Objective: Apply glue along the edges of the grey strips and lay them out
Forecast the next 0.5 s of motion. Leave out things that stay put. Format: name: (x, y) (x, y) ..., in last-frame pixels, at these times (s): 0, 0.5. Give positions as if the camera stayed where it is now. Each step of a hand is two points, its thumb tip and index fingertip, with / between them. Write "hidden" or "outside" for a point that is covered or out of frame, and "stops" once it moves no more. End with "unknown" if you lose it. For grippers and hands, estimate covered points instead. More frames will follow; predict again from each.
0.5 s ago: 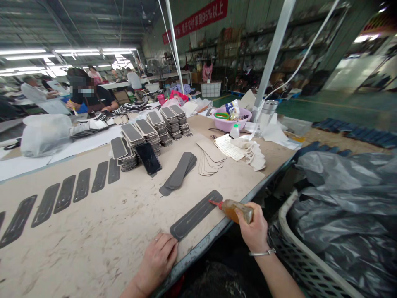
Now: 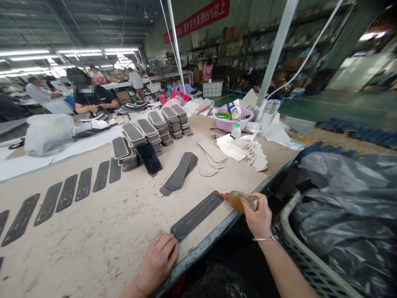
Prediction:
amber glue bottle with red nozzle: (241, 202) (251, 212)
right hand: (244, 198)/(251, 197) (254, 208)/(261, 207)

